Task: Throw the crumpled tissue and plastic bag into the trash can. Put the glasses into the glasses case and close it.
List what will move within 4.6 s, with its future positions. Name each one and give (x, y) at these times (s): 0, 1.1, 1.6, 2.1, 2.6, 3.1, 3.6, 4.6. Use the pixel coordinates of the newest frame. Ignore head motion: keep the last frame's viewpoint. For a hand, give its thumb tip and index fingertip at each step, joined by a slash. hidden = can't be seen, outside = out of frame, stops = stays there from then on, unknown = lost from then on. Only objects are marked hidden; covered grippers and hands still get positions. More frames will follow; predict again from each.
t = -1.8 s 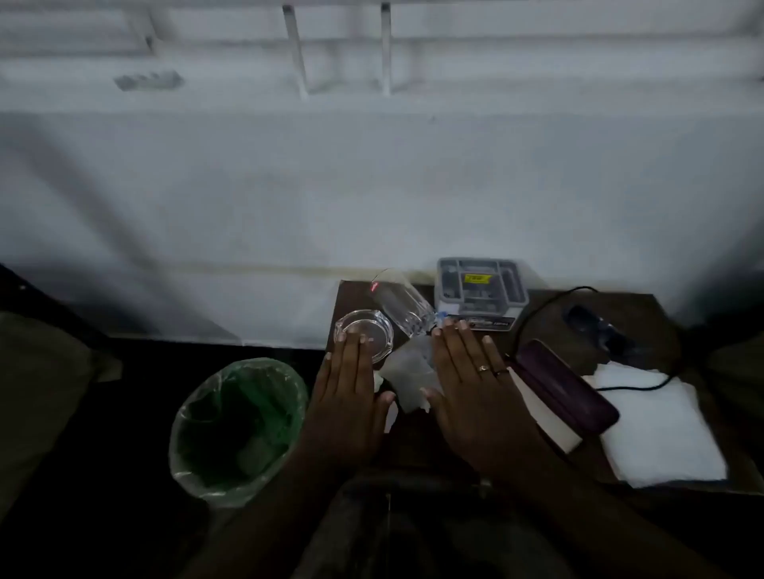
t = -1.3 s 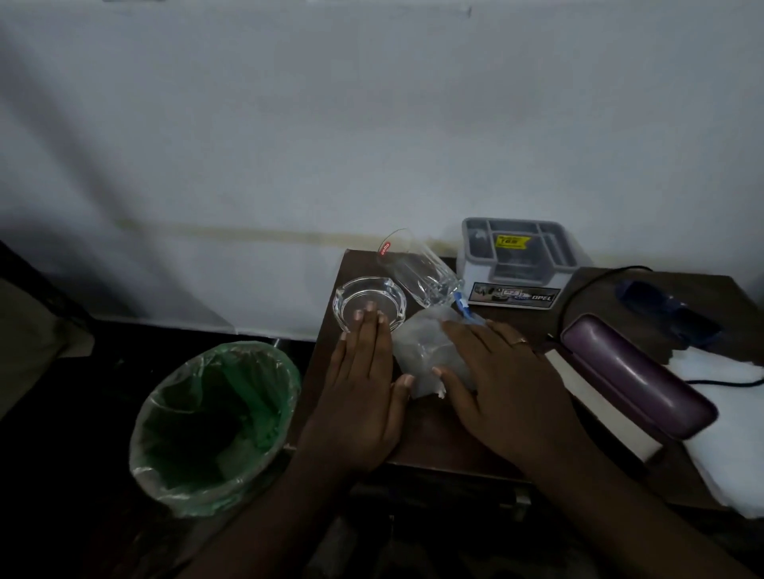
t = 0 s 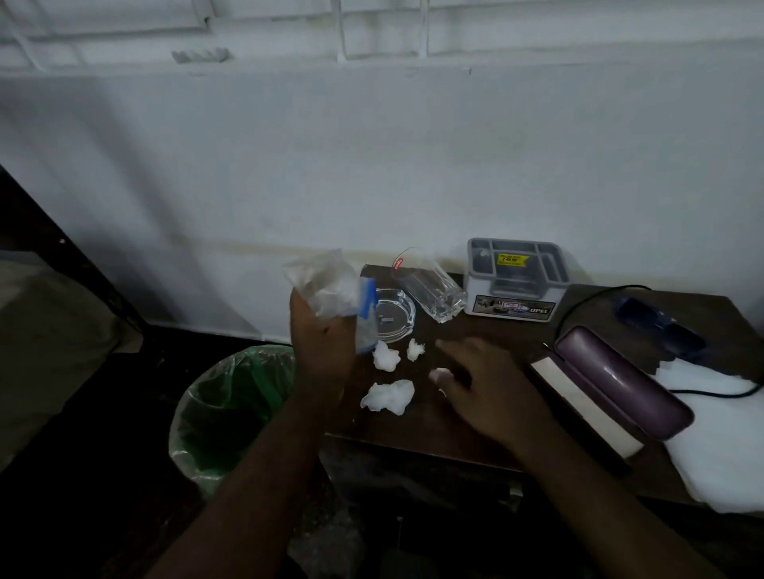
clear plastic zip bag with blue seal: (334, 293) (327, 322) (327, 321) (236, 341) (265, 432) stops
crumpled white tissue pieces: (389, 382) (388, 356) (371, 350) (273, 329) (245, 436) hidden hidden hidden
purple glasses case: (614, 389) (614, 389) (614, 389) (614, 389) (614, 389) (614, 389) (614, 389) (528, 351)
left hand: (351, 309)/(323, 272) (334, 341)/(300, 310) (329, 347)/(296, 311) (229, 346)/(193, 347) (235, 382)/(231, 381) (345, 290)/(355, 311) (556, 338)/(535, 349) (478, 351)/(481, 352)
right hand: (435, 370)/(434, 347) (417, 369)/(408, 366) (370, 375)/(361, 369) (266, 328)/(265, 324) (244, 369)/(247, 375) (347, 312)/(329, 309) (581, 345)/(563, 319) (549, 325)/(547, 326)

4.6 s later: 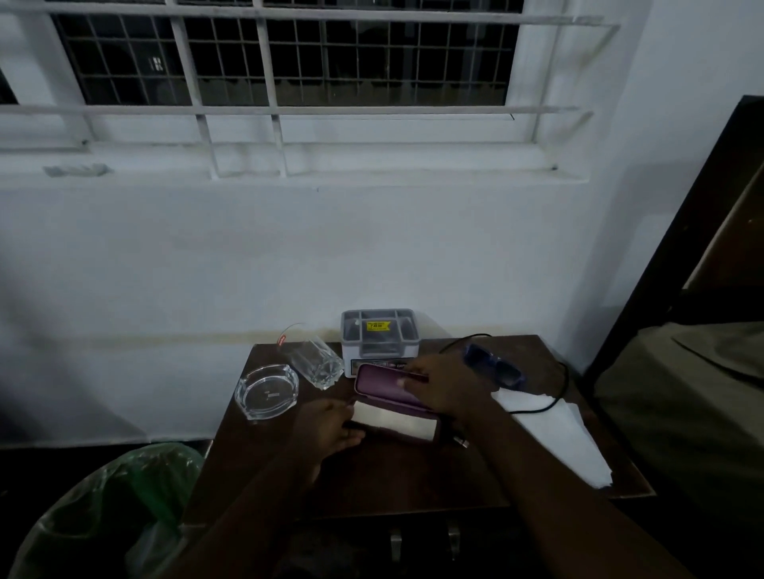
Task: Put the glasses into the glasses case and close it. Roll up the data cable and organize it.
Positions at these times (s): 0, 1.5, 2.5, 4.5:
purple glasses case: (395, 402) (386, 400) (421, 399) (499, 353)
black data cable: (559, 394) (559, 394) (559, 394) (556, 337)
left hand: (350, 410)/(354, 410) (345, 408)/(356, 414) (392, 381)/(385, 387) (462, 334)/(462, 317)
right hand: (403, 377)/(406, 378) (413, 380)/(429, 363) (440, 397)/(447, 386) (577, 348)/(574, 357)

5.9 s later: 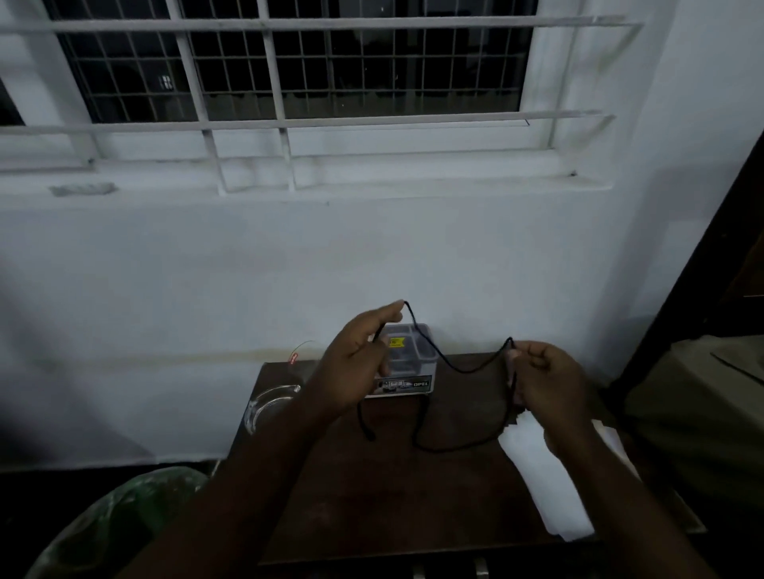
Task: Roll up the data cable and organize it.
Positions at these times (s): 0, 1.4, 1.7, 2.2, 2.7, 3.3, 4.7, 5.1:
black data cable: (463, 370) (379, 314) (379, 321) (363, 307) (368, 337) (377, 327) (367, 321) (319, 331)
left hand: (379, 338)/(404, 301) (362, 255)/(376, 254) (355, 286)/(371, 291) (349, 303)/(365, 309) (350, 299)/(364, 300) (367, 317)/(379, 329) (354, 294)/(370, 308) (310, 295)/(326, 305)
right hand: (513, 353)/(512, 345) (386, 322)/(379, 324) (395, 308)/(392, 317) (371, 292)/(372, 298) (382, 332)/(376, 340) (388, 316)/(388, 323) (386, 275)/(380, 272) (364, 367)/(356, 369)

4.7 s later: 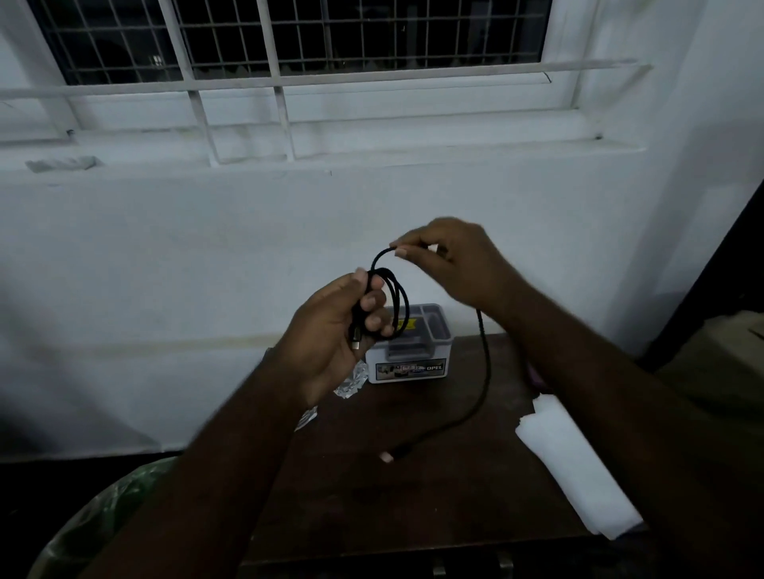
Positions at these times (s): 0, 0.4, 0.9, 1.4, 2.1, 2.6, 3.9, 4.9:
black data cable: (382, 298) (330, 310) (365, 321) (342, 327) (362, 349) (348, 354) (361, 351) (380, 348)
left hand: (364, 269)/(383, 285) (314, 271)/(333, 283) (325, 279)/(350, 309) (302, 292)/(329, 310) (323, 310)/(340, 335) (320, 311)/(341, 342) (321, 315)/(344, 339) (340, 314)/(373, 336)
right hand: (400, 248)/(393, 245) (377, 350)/(368, 353) (399, 297)/(383, 289) (369, 362)/(351, 352) (396, 346)/(364, 332) (374, 367)/(363, 316) (391, 360)/(376, 338) (395, 356)/(401, 330)

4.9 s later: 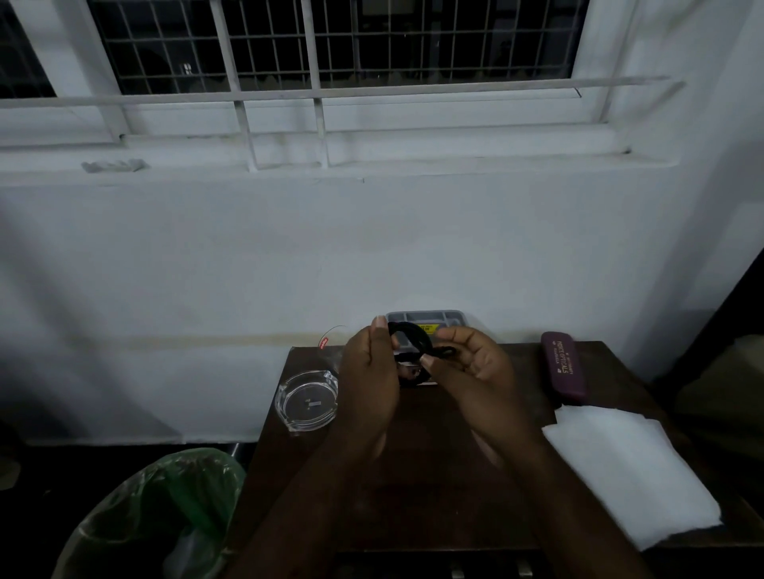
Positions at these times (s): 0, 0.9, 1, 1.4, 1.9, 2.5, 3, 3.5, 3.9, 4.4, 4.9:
black data cable: (409, 350) (410, 326) (413, 327) (412, 335) (403, 338) (435, 348) (473, 370) (509, 387) (505, 362) stops
left hand: (372, 316)/(403, 338) (370, 303)/(409, 320) (374, 304)/(413, 315) (378, 314)/(410, 331) (362, 318)/(395, 315) (401, 323)/(437, 338) (453, 375)/(473, 380) (502, 412)/(509, 400) (515, 390)/(527, 375) (509, 388)/(511, 375) (477, 391)/(483, 379)
right hand: (425, 358)/(432, 333) (418, 353)/(435, 332) (413, 348)/(430, 341) (426, 350)/(435, 358) (453, 392)/(462, 386) (468, 354)/(464, 336) (496, 379)/(497, 367) (525, 388)/(528, 384) (524, 372)/(525, 367) (514, 372)/(513, 371) (498, 373)/(492, 362)

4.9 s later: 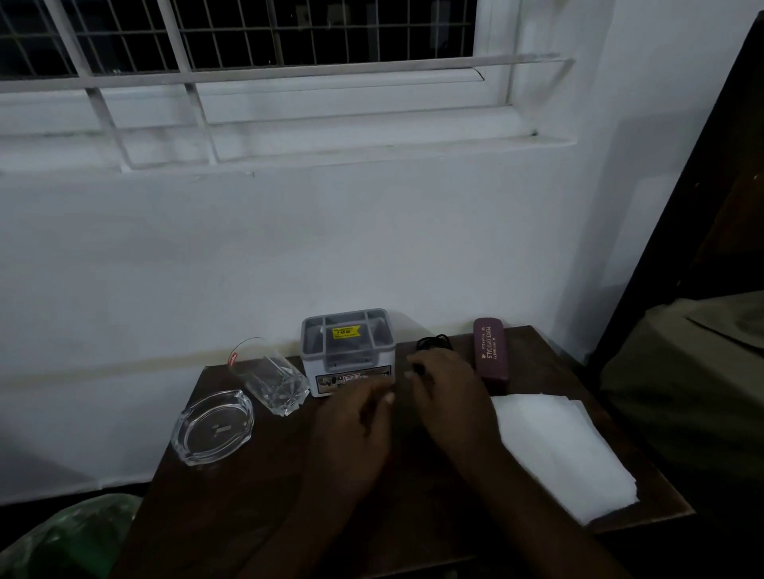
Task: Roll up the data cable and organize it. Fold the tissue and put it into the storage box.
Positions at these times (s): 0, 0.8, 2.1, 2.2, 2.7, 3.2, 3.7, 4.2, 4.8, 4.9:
grey plastic storage box: (347, 351) (352, 410) (354, 420) stops
flat white tissue sheet: (565, 451) (565, 451) (565, 451) (565, 451) (565, 451) (565, 451) (565, 451) (541, 470) (451, 394) (431, 376)
left hand: (386, 395)/(394, 381) (314, 430)/(325, 428) (524, 481)/(493, 437) (525, 481)/(493, 438) (529, 478)/(474, 404) (528, 479)/(473, 408) (509, 490)/(512, 455) (501, 485)/(504, 437) (487, 458)/(482, 408) (485, 472)/(485, 432)
right hand: (415, 372)/(410, 360) (399, 424)/(384, 398) (521, 425)/(506, 389) (522, 420)/(511, 389) (533, 430)/(522, 414) (529, 421)/(523, 416) (562, 502)/(554, 491) (545, 465)/(529, 445) (470, 384)/(481, 353) (456, 363)/(467, 352)

